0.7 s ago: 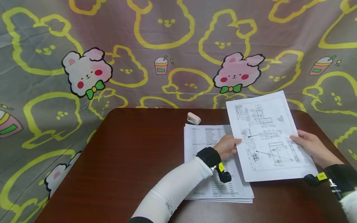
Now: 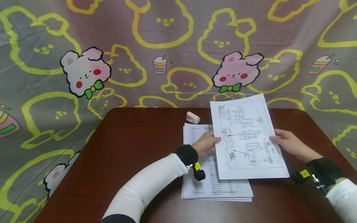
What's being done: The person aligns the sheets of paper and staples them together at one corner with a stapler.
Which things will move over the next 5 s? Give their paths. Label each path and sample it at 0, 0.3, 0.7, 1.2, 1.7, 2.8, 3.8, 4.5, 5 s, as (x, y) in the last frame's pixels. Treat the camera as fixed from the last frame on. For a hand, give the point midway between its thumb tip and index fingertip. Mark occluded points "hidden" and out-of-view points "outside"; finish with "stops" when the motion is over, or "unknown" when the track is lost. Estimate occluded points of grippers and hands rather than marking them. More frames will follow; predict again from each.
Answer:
sheet with technical drawing: (247, 138) (240, 139) (231, 141) (220, 146) (215, 153) (215, 157) (214, 157) hidden hidden
left hand: (213, 136) (206, 136) (198, 138) (189, 142) (185, 149) (180, 156) (179, 141) (177, 133) (184, 134)
right hand: (255, 134) (248, 136) (239, 138) (229, 143) (224, 150) (227, 156) stops

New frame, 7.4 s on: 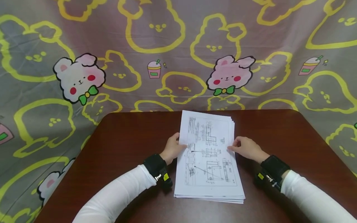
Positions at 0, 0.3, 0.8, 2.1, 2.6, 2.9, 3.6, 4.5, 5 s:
stack of printed papers: (208, 155) (207, 150) (208, 147) (205, 129) (204, 131) (204, 128) (204, 126) (202, 128) (201, 134)
left hand: (179, 139) (178, 135) (178, 132) (175, 124) (180, 127) (180, 125) (179, 127) (180, 132) (181, 135)
right hand: (221, 147) (221, 133) (214, 132) (215, 120) (212, 122) (211, 121) (210, 122) (206, 127) (206, 131)

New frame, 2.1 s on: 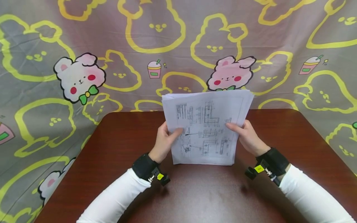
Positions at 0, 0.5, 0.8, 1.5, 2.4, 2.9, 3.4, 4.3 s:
stack of printed papers: (205, 129) (204, 131) (204, 128) (204, 126) (202, 128) (202, 134) (203, 144) (206, 152)
left hand: (176, 124) (181, 126) (180, 125) (180, 127) (180, 132) stops
right hand: (216, 120) (212, 122) (212, 120) (210, 121) (206, 127) (207, 130) (206, 140) (210, 135)

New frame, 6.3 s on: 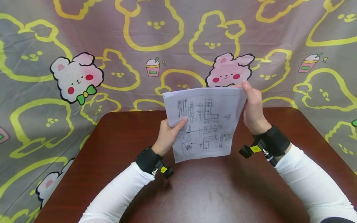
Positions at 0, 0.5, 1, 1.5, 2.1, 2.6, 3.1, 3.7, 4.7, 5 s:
stack of printed papers: (204, 125) (204, 126) (204, 126) (207, 127) (225, 150) (231, 156) stops
small pink stapler: hidden hidden hidden hidden (187, 119) (187, 119) (187, 119) (189, 119) (184, 124) (182, 127)
left hand: (180, 117) (180, 117) (181, 126) (187, 125) (179, 131) (183, 141) (182, 134) (184, 120) (178, 122) (174, 124)
right hand: (224, 88) (219, 90) (209, 114) (210, 110) (217, 129) (220, 136) stops

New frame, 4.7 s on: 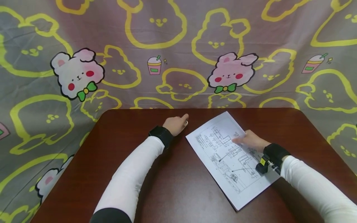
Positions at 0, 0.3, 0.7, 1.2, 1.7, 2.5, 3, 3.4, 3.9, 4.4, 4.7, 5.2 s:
stack of printed papers: (233, 157) (233, 156) (231, 154) (230, 152) (229, 151) (229, 151) (228, 150) (225, 151) stops
left hand: (179, 121) (175, 123) (175, 125) (175, 126) (175, 126) (180, 129) (180, 130) (179, 129) (178, 130) (184, 125) (187, 118) (186, 119)

